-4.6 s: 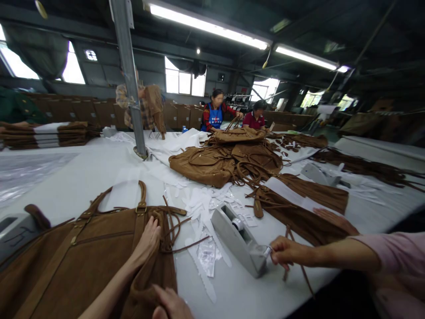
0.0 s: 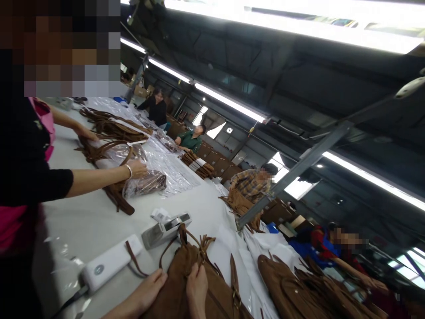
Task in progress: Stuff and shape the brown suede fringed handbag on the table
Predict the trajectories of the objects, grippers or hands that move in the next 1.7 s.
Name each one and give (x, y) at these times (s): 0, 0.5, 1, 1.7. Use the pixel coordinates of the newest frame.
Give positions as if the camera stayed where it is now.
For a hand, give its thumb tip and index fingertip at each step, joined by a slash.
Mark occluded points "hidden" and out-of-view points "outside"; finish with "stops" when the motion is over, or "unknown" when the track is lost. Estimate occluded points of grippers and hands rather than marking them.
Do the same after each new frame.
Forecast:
brown suede fringed handbag: (196, 297) (202, 297) (190, 297) (193, 289)
right hand: (198, 263)/(190, 269) (211, 262)/(202, 277) (198, 283)/(195, 282) (194, 278)/(192, 277)

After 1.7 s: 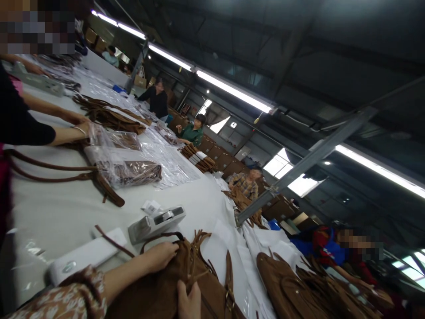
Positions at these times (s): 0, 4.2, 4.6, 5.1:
brown suede fringed handbag: (179, 291) (175, 280) (187, 288) (190, 293)
right hand: (182, 279)/(180, 276) (149, 236)/(152, 246) (154, 238)/(154, 247) (166, 264)/(171, 250)

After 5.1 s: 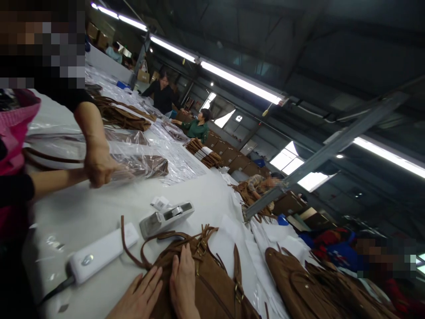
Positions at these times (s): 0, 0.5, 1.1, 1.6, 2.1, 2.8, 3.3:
brown suede fringed handbag: (203, 288) (204, 302) outside outside outside outside outside
left hand: (147, 312)/(165, 280) (148, 314)/(165, 281) (116, 302)/(122, 307) outside outside unknown
right hand: (178, 259)/(182, 246) (170, 256)/(180, 240) outside/(151, 285) outside/(150, 286) unknown

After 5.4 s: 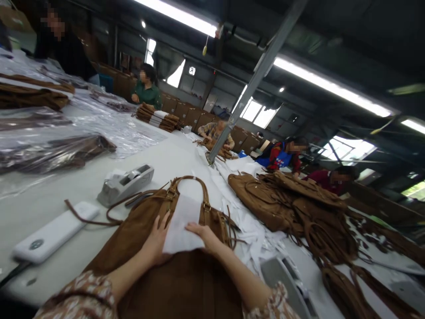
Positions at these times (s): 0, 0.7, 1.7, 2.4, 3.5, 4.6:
brown suede fringed handbag: (169, 261) (169, 261) (166, 263) (167, 252) (166, 250) (161, 244)
white wrapping paper sheet: (183, 223) (183, 225) (196, 188) stops
left hand: (174, 251)/(182, 227) (173, 288)/(179, 260) outside/(117, 300) (128, 272)/(131, 256) (162, 274)/(171, 249) (151, 280)/(163, 275)
right hand: (191, 244)/(185, 232) (192, 274)/(181, 250) outside/(226, 316) (217, 300)/(222, 278) (168, 268)/(171, 260) (213, 302)/(213, 297)

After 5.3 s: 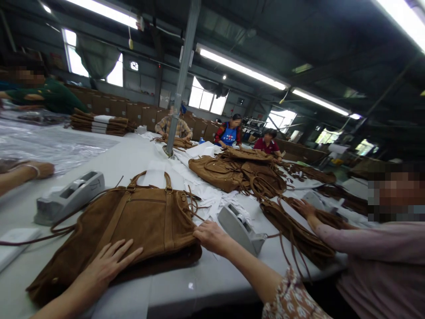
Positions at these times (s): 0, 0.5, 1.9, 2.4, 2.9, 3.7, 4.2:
brown suede fringed handbag: (126, 232) (127, 235) (125, 218) (130, 220) (133, 222) stops
left hand: (103, 265)/(139, 249) (114, 265)/(143, 252) (41, 280)/(71, 231) unknown
right hand: (197, 236)/(198, 238) (200, 253)/(193, 248) unknown

